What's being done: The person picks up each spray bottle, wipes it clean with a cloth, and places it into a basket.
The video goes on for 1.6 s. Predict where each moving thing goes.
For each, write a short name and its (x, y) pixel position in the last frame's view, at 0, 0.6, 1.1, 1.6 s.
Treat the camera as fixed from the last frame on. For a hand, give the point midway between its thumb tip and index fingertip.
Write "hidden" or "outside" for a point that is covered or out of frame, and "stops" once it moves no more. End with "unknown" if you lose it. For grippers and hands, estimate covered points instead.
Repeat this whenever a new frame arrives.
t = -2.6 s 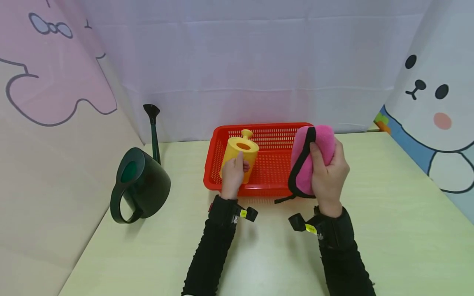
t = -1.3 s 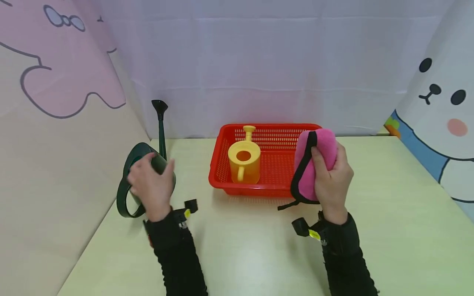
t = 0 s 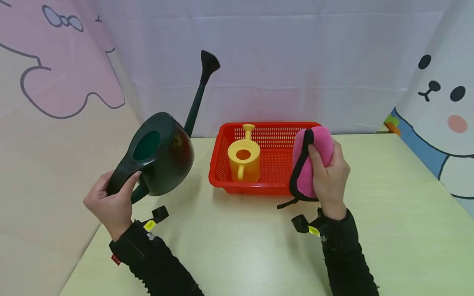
dark green watering can: (162, 155) (241, 149) (264, 155) (265, 165)
left hand: (130, 170) (195, 159) (217, 154) (226, 158)

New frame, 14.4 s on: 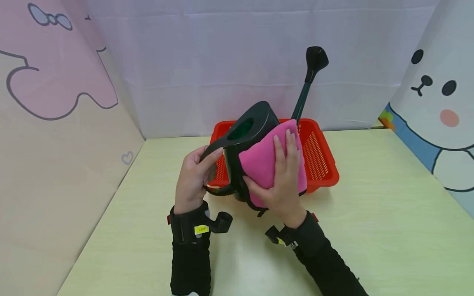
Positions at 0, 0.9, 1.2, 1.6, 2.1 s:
pink cloth with black trim: (275, 162) (270, 168) (261, 175) (270, 166) (293, 163)
right hand: (261, 155) (254, 163) (238, 175) (254, 166) (287, 149)

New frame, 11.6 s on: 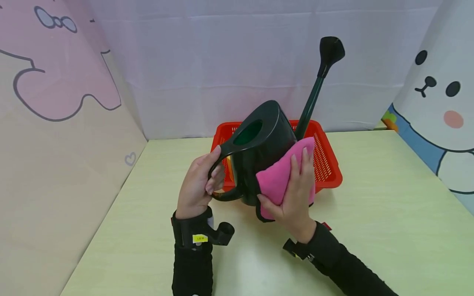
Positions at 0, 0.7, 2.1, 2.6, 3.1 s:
dark green watering can: (264, 154) (269, 150) (277, 158) (282, 156) (283, 166)
pink cloth with black trim: (287, 177) (277, 180) (292, 175) (285, 178) (304, 168)
left hand: (216, 161) (222, 159) (230, 164) (235, 164) (239, 166)
right hand: (277, 173) (255, 189) (277, 174) (255, 189) (297, 154)

